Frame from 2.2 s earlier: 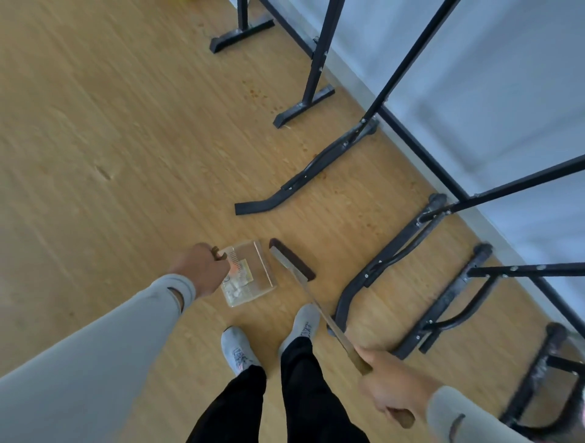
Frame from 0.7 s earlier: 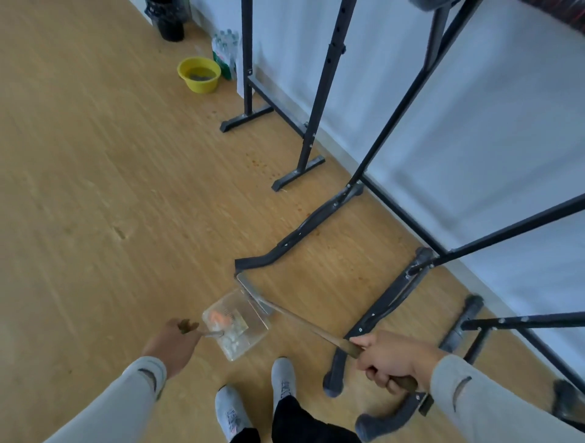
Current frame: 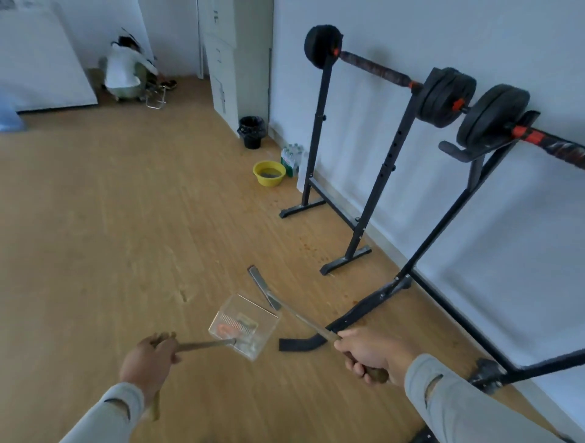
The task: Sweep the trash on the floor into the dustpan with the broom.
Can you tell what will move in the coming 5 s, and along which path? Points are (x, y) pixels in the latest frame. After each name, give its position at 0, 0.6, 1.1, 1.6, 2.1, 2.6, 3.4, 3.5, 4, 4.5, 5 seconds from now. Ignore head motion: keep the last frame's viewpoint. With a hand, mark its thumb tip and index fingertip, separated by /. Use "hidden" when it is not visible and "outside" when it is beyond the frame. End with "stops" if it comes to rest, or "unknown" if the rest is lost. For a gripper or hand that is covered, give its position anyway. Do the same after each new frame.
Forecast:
clear long-handled dustpan: (242, 329) (105, 308) (150, 249) (179, 202) (181, 171) (179, 150) (178, 114) (176, 111) (163, 88) (180, 76) (194, 60)
broom with wooden grip: (302, 319) (219, 284) (228, 234) (244, 205) (233, 180) (224, 161) (215, 122) (210, 117) (195, 93) (208, 86) (217, 76)
orange piece of trash: (228, 329) (86, 313) (137, 253) (169, 203) (173, 171) (170, 150) (170, 114) (168, 111) (157, 89) (174, 75) (189, 58)
crumpled whitish scrap: (245, 345) (110, 323) (156, 260) (183, 212) (182, 178) (180, 155) (180, 119) (178, 117) (165, 92) (180, 79) (193, 63)
left hand: (172, 344)/(178, 353) (43, 337)/(50, 345) (82, 256)/(88, 267) (125, 199)/(128, 210) (137, 165)/(139, 175) (141, 148)/(142, 155) (144, 109)/(146, 116) (143, 107)/(145, 114) (139, 86)/(140, 89) (157, 64)/(160, 72) (174, 49)/(176, 54)
right hand: (340, 344)/(335, 339) (255, 318)/(259, 313) (249, 253)/(247, 256) (256, 221)/(253, 222) (240, 194)/(238, 194) (232, 171)/(230, 174) (221, 130)/(221, 131) (217, 125)/(216, 125) (201, 100)/(200, 100) (213, 94)/(212, 92) (220, 83)/(220, 84)

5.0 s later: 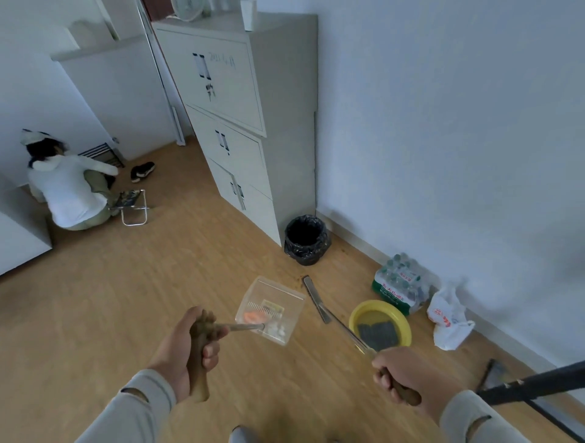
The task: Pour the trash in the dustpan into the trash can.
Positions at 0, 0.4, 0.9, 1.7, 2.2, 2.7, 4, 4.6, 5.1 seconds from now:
clear long-handled dustpan: (271, 312) (250, 271) (219, 240) (288, 184) (304, 175) (301, 168) (308, 166) (305, 174) (306, 178)
broom with wooden grip: (346, 330) (318, 298) (296, 270) (348, 227) (353, 216) (348, 202) (343, 202) (338, 204) (338, 207)
orange piece of trash: (255, 316) (220, 261) (180, 223) (278, 159) (296, 148) (292, 142) (311, 151) (319, 168) (320, 172)
crumpled whitish scrap: (275, 329) (249, 286) (215, 252) (283, 195) (299, 185) (296, 176) (301, 172) (306, 188) (305, 192)
left hand: (206, 309)/(215, 322) (199, 259)/(212, 270) (191, 223)/(196, 237) (258, 165)/(261, 182) (277, 157)/(276, 177) (278, 151)/(277, 171) (308, 181)/(295, 187) (311, 202)/(301, 206) (306, 212)/(299, 208)
right hand: (380, 374)/(378, 373) (342, 332)/(343, 337) (313, 301)/(309, 305) (364, 257)/(361, 256) (366, 244)/(364, 244) (361, 225)/(360, 223) (351, 227)/(347, 224) (346, 228)/(342, 226) (343, 230)/(339, 228)

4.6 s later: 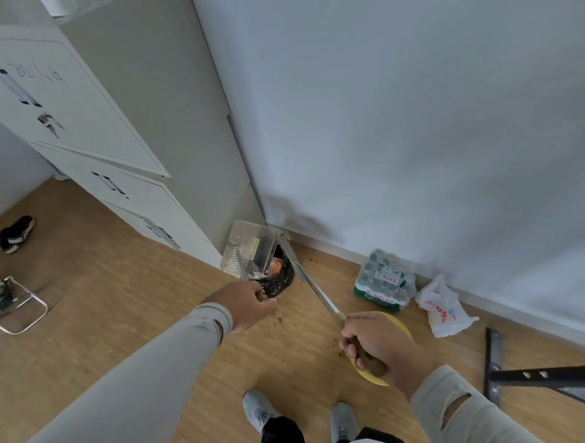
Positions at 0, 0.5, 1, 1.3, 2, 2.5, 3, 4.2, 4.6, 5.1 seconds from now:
clear long-handled dustpan: (250, 251) (253, 254) (253, 254) (253, 246) (258, 243) (256, 241) (256, 240) (252, 241) (251, 249) (265, 287)
broom with wooden grip: (318, 291) (319, 297) (316, 295) (314, 295) (318, 302) (317, 305) (316, 303) (315, 303) (318, 307) (350, 300)
orange piece of trash: (275, 267) (277, 269) (277, 269) (262, 272) stops
left hand: (275, 299)/(261, 306) (271, 315)/(258, 304) (236, 312)/(246, 301) (228, 317)/(240, 304) (226, 346)/(238, 330) (210, 399)/(222, 374) (223, 358)/(233, 341) (205, 412)/(216, 384) (221, 361)/(233, 341) (202, 274)/(210, 270)
right hand: (345, 339)/(336, 330) (342, 342)/(332, 334) (338, 339)/(331, 331) (335, 335)/(328, 333) (335, 340)/(329, 336) (333, 340)/(330, 336) (333, 335)/(327, 328) (332, 335)/(326, 327) (336, 337)/(331, 332) (373, 304)/(373, 307)

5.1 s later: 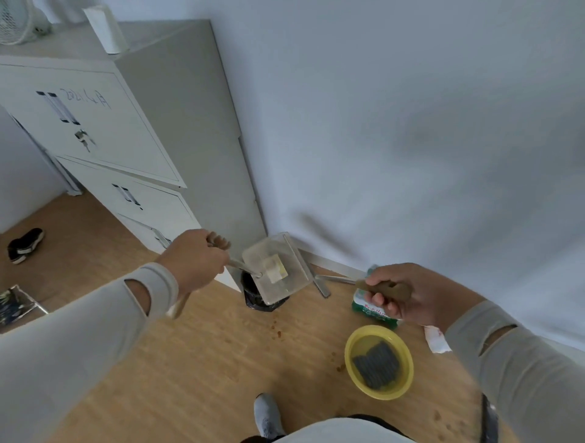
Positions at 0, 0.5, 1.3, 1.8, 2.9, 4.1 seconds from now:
clear long-handled dustpan: (274, 269) (288, 283) (310, 270) (319, 273) (311, 275) (301, 273)
broom with wooden grip: (346, 281) (326, 260) (329, 246) (338, 245) (323, 244) (306, 245)
left hand: (222, 254)/(229, 252) (260, 266)/(258, 275) (311, 273)/(308, 277) (324, 277)/(318, 281) (325, 267)/(325, 274) (316, 271)/(325, 277)
right hand: (365, 283)/(365, 288) (346, 261)/(348, 267) (341, 247)/(345, 250) (347, 243)/(348, 249) (325, 238)/(327, 241) (308, 257)/(303, 255)

